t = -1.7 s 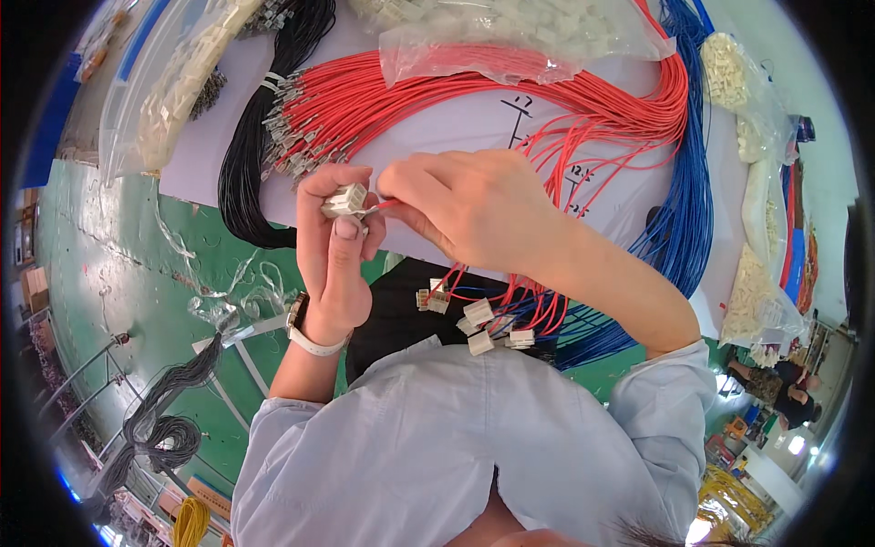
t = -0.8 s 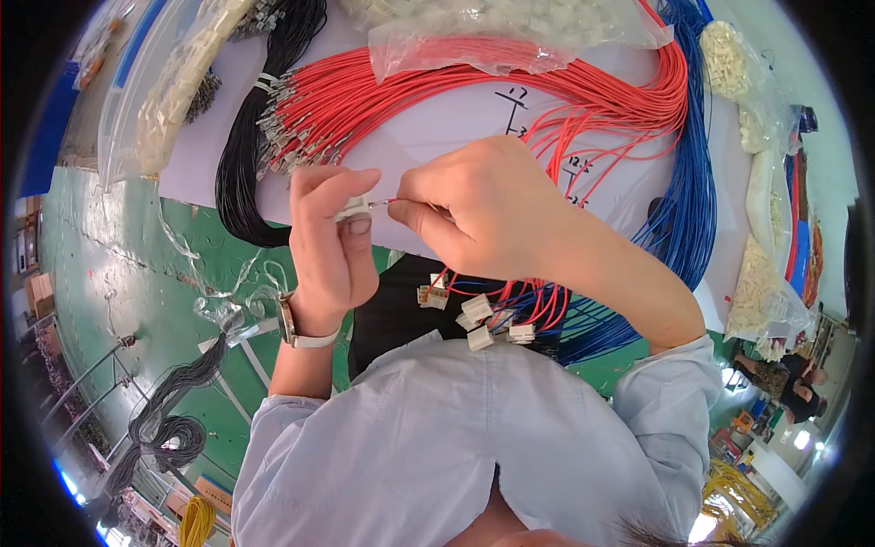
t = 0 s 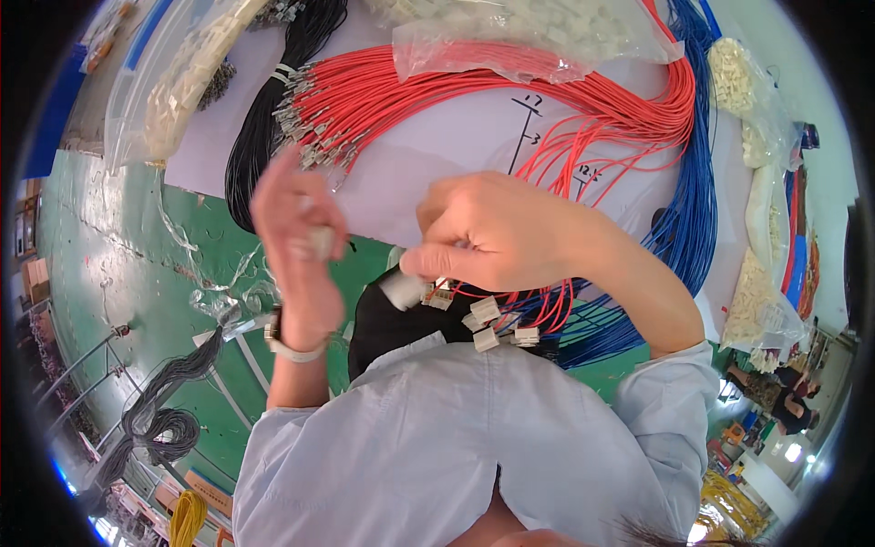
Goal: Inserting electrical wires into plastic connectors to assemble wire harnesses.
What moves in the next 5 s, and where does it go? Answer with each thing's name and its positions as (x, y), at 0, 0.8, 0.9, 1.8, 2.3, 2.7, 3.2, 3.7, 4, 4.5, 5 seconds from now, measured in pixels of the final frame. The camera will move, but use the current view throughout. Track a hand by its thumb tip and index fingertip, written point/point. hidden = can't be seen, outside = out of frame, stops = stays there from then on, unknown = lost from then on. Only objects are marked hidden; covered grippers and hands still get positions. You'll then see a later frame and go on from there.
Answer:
white plastic connector: (403, 289) (429, 304) (429, 304) (429, 304) (429, 304) (429, 304) (429, 304) (429, 304) hidden hidden hidden
white plastic connector: (319, 242) (336, 184) (355, 186) (371, 193) (377, 195) (391, 188) (447, 218) (530, 326) (477, 305) (442, 279) (470, 301)
red wire with metal terminal: (462, 290) (457, 259) (457, 259) (457, 259) (457, 259) (457, 259) (457, 259) (457, 259) hidden hidden hidden
red wire with metal terminal: hidden (398, 187) (401, 203) (421, 202) (429, 193) (425, 200) (532, 191) (564, 285) (535, 286) (506, 263) (530, 288)
left hand: (303, 228)/(303, 154) (341, 195)/(333, 151) (358, 201)/(363, 163) (357, 205)/(368, 160) (362, 213)/(381, 179) (390, 195)/(421, 147) (448, 194)/(479, 204) (562, 337)/(561, 285) (528, 322)/(522, 270) (496, 300)/(494, 270) (511, 324)/(530, 294)
right hand: (420, 253)/(435, 243) (418, 191)/(423, 179) (421, 206)/(425, 193) (445, 203)/(452, 204) (452, 194)/(459, 188) (445, 206)/(457, 204) (516, 238)/(524, 224) (594, 329)/(603, 326) (568, 355)/(570, 337) (568, 359)/(572, 352) (570, 351)/(575, 344)

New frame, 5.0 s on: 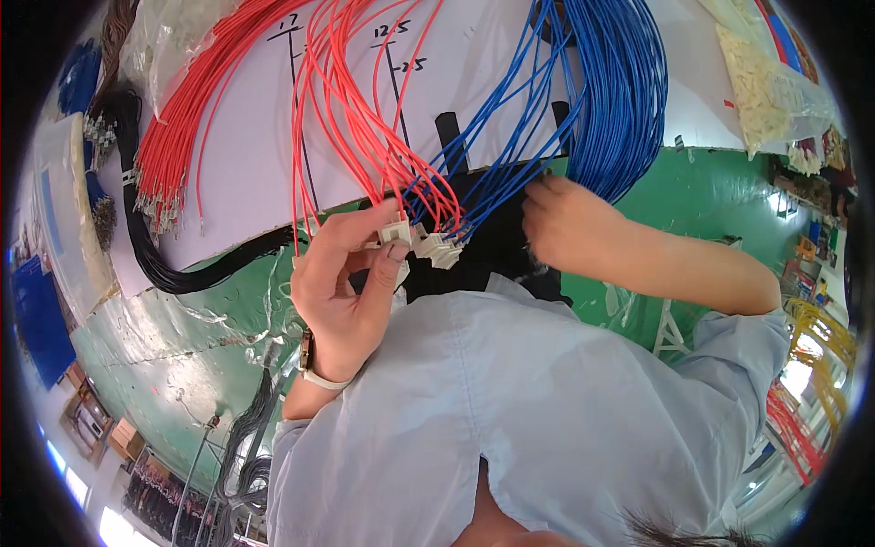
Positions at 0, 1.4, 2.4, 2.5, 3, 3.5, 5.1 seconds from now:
white plastic connector: hidden hidden hidden hidden hidden (299, 259) (348, 246)
white plastic connector: (396, 235) (372, 241) (377, 225) (385, 227) (439, 242) (402, 239) hidden
red wire with metal terminal: hidden hidden hidden hidden hidden (301, 200) (402, 213)
red wire with metal terminal: (395, 196) (390, 208) (401, 190) (405, 193) (442, 189) hidden hidden
blue wire with metal terminal: hidden (424, 205) (405, 208) (410, 209) (454, 223) (473, 208) hidden
left hand: (404, 246)/(391, 203) (340, 242)/(352, 203) (345, 232)/(354, 186) (357, 230)/(362, 186) (287, 214)/(289, 178) (305, 262)/(295, 244) (340, 263)/(352, 231)
right hand: (551, 232)/(552, 220) (445, 174)/(459, 173) (434, 202)/(452, 195) (434, 202)/(447, 192) (471, 230)/(482, 201) (556, 249)/(540, 227) (454, 217)/(441, 207)

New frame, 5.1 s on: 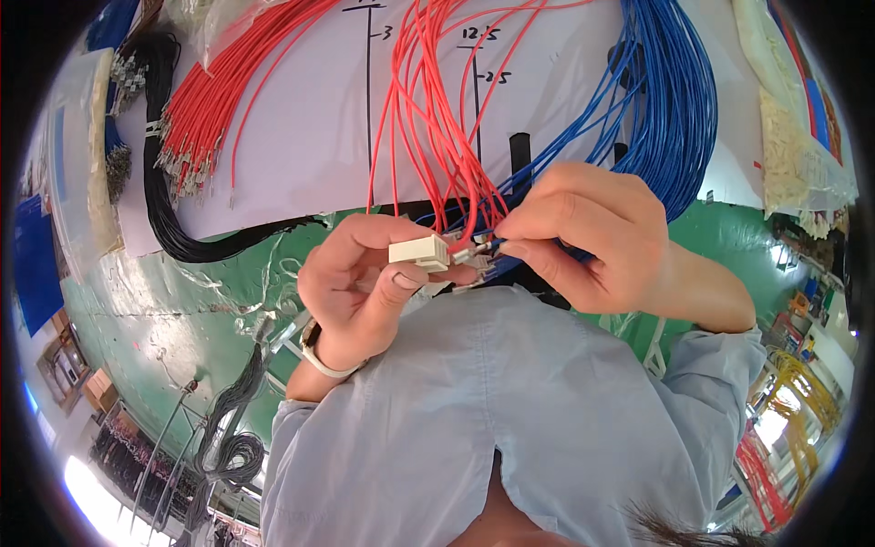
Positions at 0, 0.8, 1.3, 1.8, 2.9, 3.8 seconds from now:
white plastic connector: (418, 253) (434, 232) (455, 251) (455, 251) hidden hidden
white plastic connector: (374, 249) (374, 249) (374, 249) (362, 261) (427, 261) (422, 262)
blue wire with metal terminal: (494, 243) (479, 240) (500, 230) (516, 215) hidden hidden
blue wire with metal terminal: hidden hidden (499, 270) (513, 289) (463, 247) (462, 252)
left hand: (406, 269)/(414, 235) (430, 231)/(430, 216) (343, 247)/(330, 246) (362, 267)/(351, 250) (432, 287)/(407, 254) (424, 284)/(412, 248)
right hand: (517, 239)/(514, 229) (516, 238)/(507, 217) (530, 270)/(530, 255) (551, 275)/(550, 263) (497, 252)/(513, 249) (489, 266)/(512, 262)

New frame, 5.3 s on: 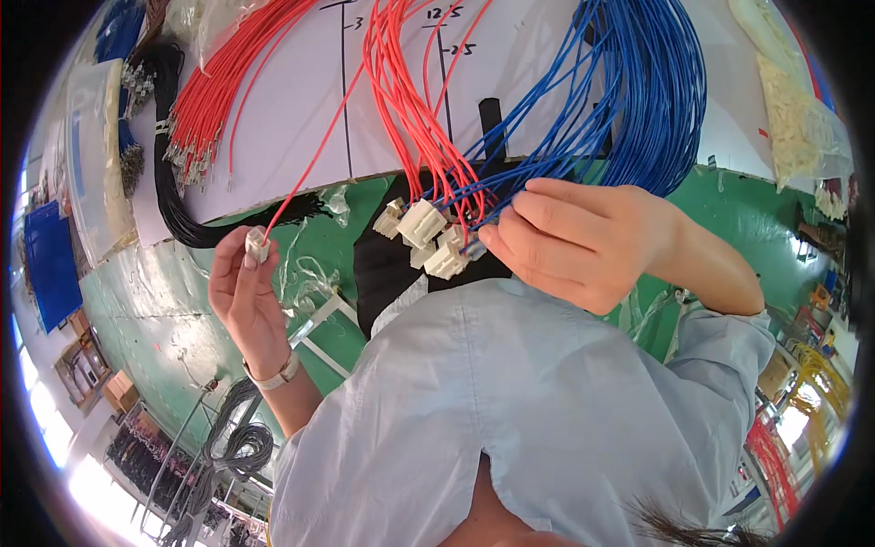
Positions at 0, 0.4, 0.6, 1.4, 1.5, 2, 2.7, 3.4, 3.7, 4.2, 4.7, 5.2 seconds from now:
white plastic connector: (257, 245) (414, 256) (418, 247) (406, 223) (409, 219) (406, 220) (419, 227) stops
blue wire with metal terminal: (481, 243) (500, 254) (478, 231) (460, 224) (460, 212) (441, 224) (465, 213) hidden hidden hidden hidden hidden
handful of white connectors: hidden hidden hidden hidden hidden hidden hidden hidden hidden hidden outside (304, 87)
left hand: (251, 249)/(246, 223) (411, 269)/(393, 238) (415, 262)/(396, 230) (386, 218)/(396, 197) (392, 220)/(398, 194) (391, 220)/(391, 200) (339, 37)/outside outside outside outside outside (336, 99)/(286, 70)
right hand: (525, 233)/(517, 229) (518, 246)/(517, 234) (507, 226)/(505, 215) (507, 217)/(491, 210) (505, 210)/(493, 203) (483, 215)/(469, 211) (490, 251)/(479, 237) (526, 239)/(508, 229) (516, 237)/(500, 225) (529, 250)/(516, 242) (536, 250)/(526, 243) (402, 170)/(390, 157)

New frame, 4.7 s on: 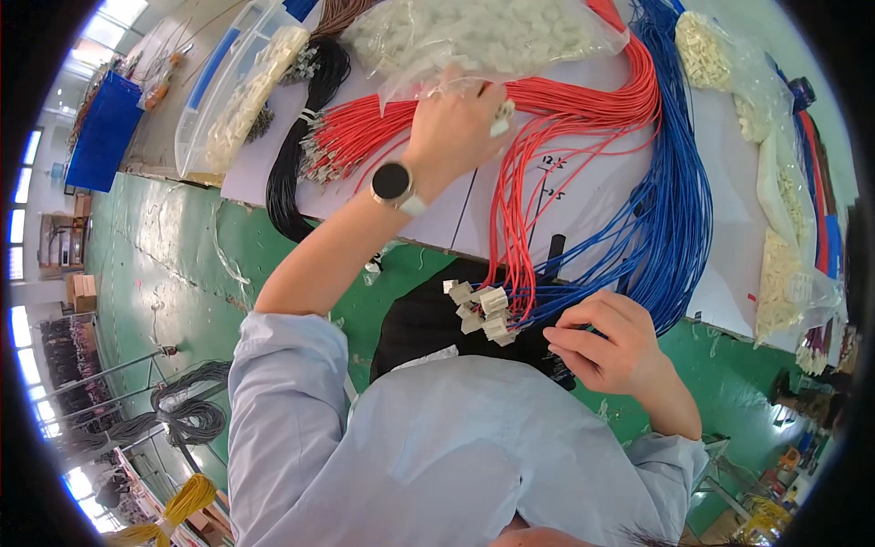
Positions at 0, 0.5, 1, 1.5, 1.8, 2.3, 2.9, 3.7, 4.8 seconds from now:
handful of white connectors: (500, 118) (446, 166) (411, 187) stops
white plastic connector: hidden hidden (385, 174) (328, 181) (309, 205) (322, 190) (332, 185) (358, 221) (336, 200)
red wire with metal terminal: hidden hidden hidden (352, 168) (344, 181) (337, 174) (350, 178) (374, 195) (350, 182)
left hand: (504, 120)/(489, 93) (458, 186)/(439, 146) (390, 183)/(379, 151) (322, 189)/(317, 168) (302, 206)/(298, 190) (304, 193)/(316, 176) (321, 190)/(326, 177) (337, 203)/(345, 200) (302, 187)/(329, 169)
right hand: (558, 342)/(556, 332) (499, 259)/(499, 247) (436, 132)/(422, 124) (380, 172)/(360, 158) (369, 181)/(359, 171) (352, 173)/(355, 165) (364, 180)/(363, 168) (372, 165)/(370, 148) (365, 167)/(355, 161)

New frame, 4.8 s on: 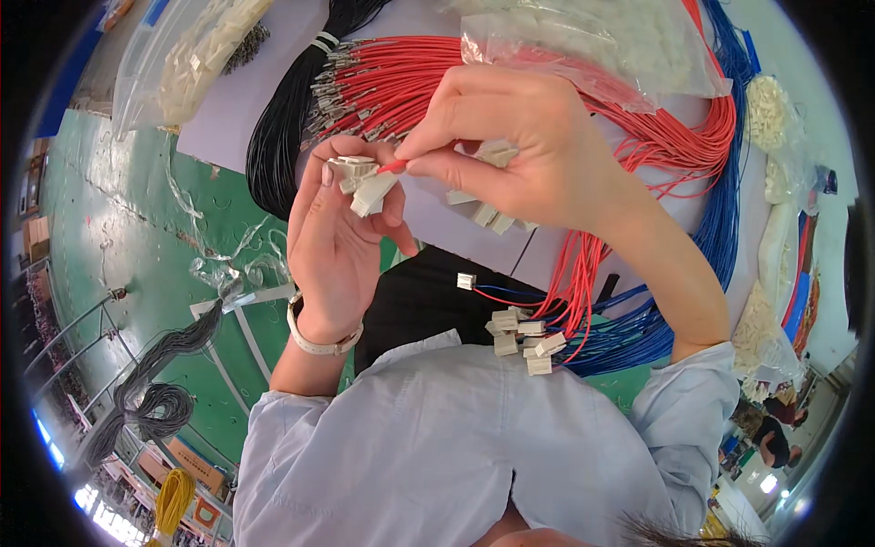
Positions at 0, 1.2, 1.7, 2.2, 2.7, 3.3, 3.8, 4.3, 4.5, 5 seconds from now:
white plastic connector: (372, 193) (366, 161) (377, 156) (384, 208) (390, 250) hidden hidden (379, 179) (382, 187) hidden
white plastic connector: (353, 171) (349, 178) (356, 174) (399, 185) hidden hidden hidden hidden hidden hidden
white plastic connector: hidden hidden hidden hidden hidden (442, 130) (428, 134) (436, 143) (440, 160) (424, 162)
red wire with metal terminal: (396, 168) hidden hidden hidden (458, 228) (470, 146) (457, 148) (451, 173) (457, 192) (445, 203)
red wire with metal terminal: (391, 165) (410, 161) (416, 173) (428, 177) (428, 179) hidden hidden hidden (458, 126) (480, 122)
red wire with metal terminal: hidden hidden hidden hidden (394, 131) (463, 107) (488, 127) (486, 143) (479, 150) (472, 163)
left hand: (317, 166)/(362, 140) (334, 170)/(349, 136) (348, 176)/(347, 139) (401, 182)/(382, 162) (381, 189)/(398, 199) (437, 166)/(431, 137) (426, 145)/(424, 115) (425, 164)/(424, 139) (433, 171)/(438, 152) (424, 177)/(442, 155)
right hand: (434, 158)/(423, 148) (439, 163)/(437, 177) (445, 169)/(434, 185) (462, 171)/(462, 162) (414, 119)/(416, 109) (485, 124)/(489, 108) (507, 138)/(506, 129) (504, 156)/(506, 148) (502, 159)/(504, 151) (503, 174)/(509, 173)

